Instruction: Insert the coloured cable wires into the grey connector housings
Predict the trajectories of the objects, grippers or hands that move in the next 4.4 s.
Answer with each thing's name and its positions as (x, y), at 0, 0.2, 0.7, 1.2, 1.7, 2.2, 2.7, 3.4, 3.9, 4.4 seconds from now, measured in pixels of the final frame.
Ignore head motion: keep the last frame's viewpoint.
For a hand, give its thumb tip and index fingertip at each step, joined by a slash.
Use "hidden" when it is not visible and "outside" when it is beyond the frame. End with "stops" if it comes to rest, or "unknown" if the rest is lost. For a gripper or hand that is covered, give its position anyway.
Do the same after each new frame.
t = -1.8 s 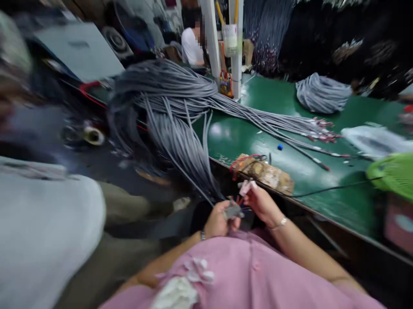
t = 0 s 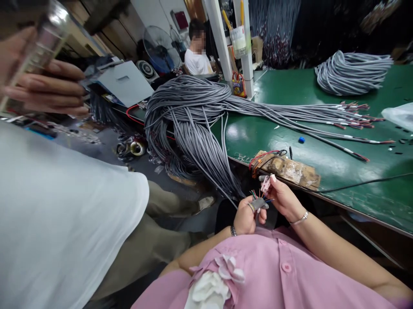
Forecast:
left hand: (262, 198)/(264, 206) (260, 200)/(262, 208) (258, 197)/(261, 203) (261, 197)/(263, 204) (256, 203)/(258, 208) (260, 205)/(260, 210) (263, 206)/(265, 217) (262, 205)/(265, 213) stops
right hand: (272, 176)/(266, 182) (275, 176)/(265, 183) (273, 180)/(268, 186) (272, 177)/(267, 182) (270, 180)/(265, 185) (261, 196)/(262, 197) (262, 202)/(262, 204) (274, 191)/(271, 201) (275, 183)/(267, 192) (279, 181)/(267, 189)

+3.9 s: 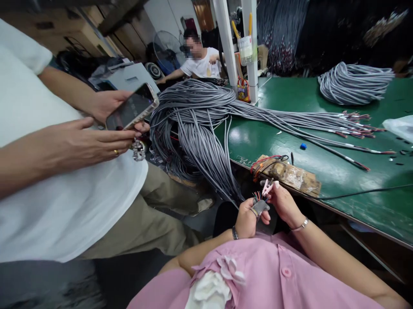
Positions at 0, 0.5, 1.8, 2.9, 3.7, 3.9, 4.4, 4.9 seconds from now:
grey cable with coloured wire ends: (259, 201) (258, 204) (258, 221) (259, 207) (257, 199) (257, 200) (254, 199) (255, 195)
left hand: (264, 201)/(266, 209) (262, 204)/(264, 211) (265, 225)/(265, 235) (264, 208)/(266, 215) (262, 200)/(264, 206) (262, 201)/(262, 208) (258, 203)/(258, 207) (254, 199)/(255, 203)
right hand: (275, 183)/(267, 192) (279, 182)/(267, 189) (268, 222)/(271, 225) (274, 187)/(266, 194) (276, 179)/(266, 189) (275, 179)/(266, 186) (272, 183)/(268, 190) (271, 181)/(266, 188)

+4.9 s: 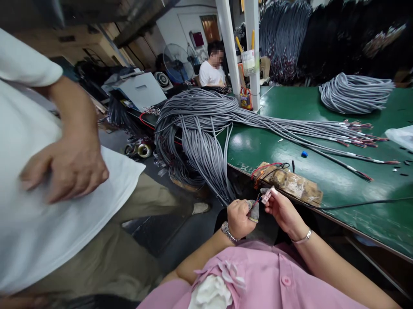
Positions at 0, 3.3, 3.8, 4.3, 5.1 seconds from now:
blue rubber finger cap: (304, 154) (304, 154) (304, 154) (306, 154) (260, 223)

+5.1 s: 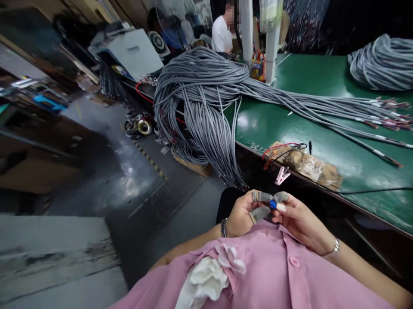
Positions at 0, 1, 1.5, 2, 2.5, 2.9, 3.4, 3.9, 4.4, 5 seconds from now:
blue rubber finger cap: (273, 204) (264, 201) (262, 203) (262, 206) (265, 201) (262, 202) (262, 202) (261, 205) (265, 206) (264, 202)
left hand: (269, 213)/(268, 200) (259, 201)/(256, 202) (258, 203)/(253, 192) (258, 204)/(252, 195) (258, 201)/(253, 194) (260, 204)/(254, 193) (261, 205)/(254, 192) (261, 207)/(253, 191) (259, 211)/(262, 195) (262, 205)/(258, 193)
right hand: (277, 211)/(276, 205) (265, 203)/(263, 197) (263, 207)/(262, 202) (267, 209)/(265, 208) (268, 206)/(267, 204) (265, 205)/(265, 207) (265, 207)/(263, 197) (274, 199)/(271, 194) (269, 206)/(269, 202) (271, 208)/(270, 204)

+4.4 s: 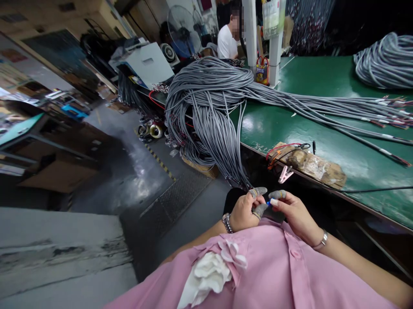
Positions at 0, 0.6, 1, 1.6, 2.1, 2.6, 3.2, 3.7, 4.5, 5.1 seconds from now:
blue rubber finger cap: (269, 203) (269, 200) (268, 201) (271, 206) (273, 205) (276, 186) (269, 192) (271, 193) (269, 201) (269, 202)
left hand: (262, 207)/(265, 192) (265, 201)/(262, 190) (265, 196)/(263, 195) (268, 200)/(271, 197) (274, 203)/(277, 196) (268, 198)/(268, 188) (264, 201)/(268, 191) (271, 214)/(280, 203) (264, 206)/(268, 198) (266, 212)/(267, 203)
right hand: (272, 202)/(272, 199) (274, 204)/(273, 200) (276, 205)/(272, 189) (272, 206)/(265, 195) (271, 205)/(264, 195) (274, 187)/(261, 188) (267, 194)/(254, 195) (265, 193)/(262, 197) (272, 204)/(268, 185) (273, 205)/(267, 196)

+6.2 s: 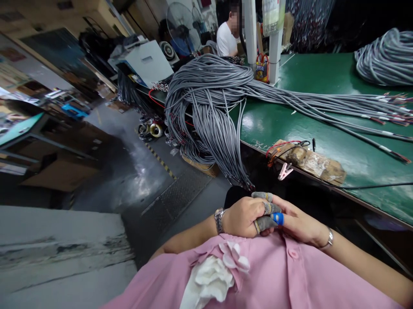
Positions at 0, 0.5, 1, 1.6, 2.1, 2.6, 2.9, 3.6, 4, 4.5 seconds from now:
blue rubber finger cap: (277, 218) (275, 218) (273, 212) (275, 221) (277, 205) (305, 192) (321, 195) (284, 213) (279, 214) (282, 224)
left hand: (277, 228)/(277, 225) (282, 233)/(281, 221) (277, 223)/(280, 210) (280, 233)/(272, 222) (285, 227)/(292, 198) (273, 203)/(271, 194) (267, 200)/(268, 197) (284, 224)/(275, 215) (278, 224)/(269, 215) (288, 242)/(272, 224)
right hand: (270, 217)/(257, 195) (269, 217)/(260, 199) (267, 209)/(261, 195) (269, 221)/(257, 195) (272, 203)/(266, 199) (302, 186)/(268, 193) (325, 191)/(277, 197) (279, 210)/(266, 187) (273, 212)/(260, 191) (276, 228)/(258, 193)

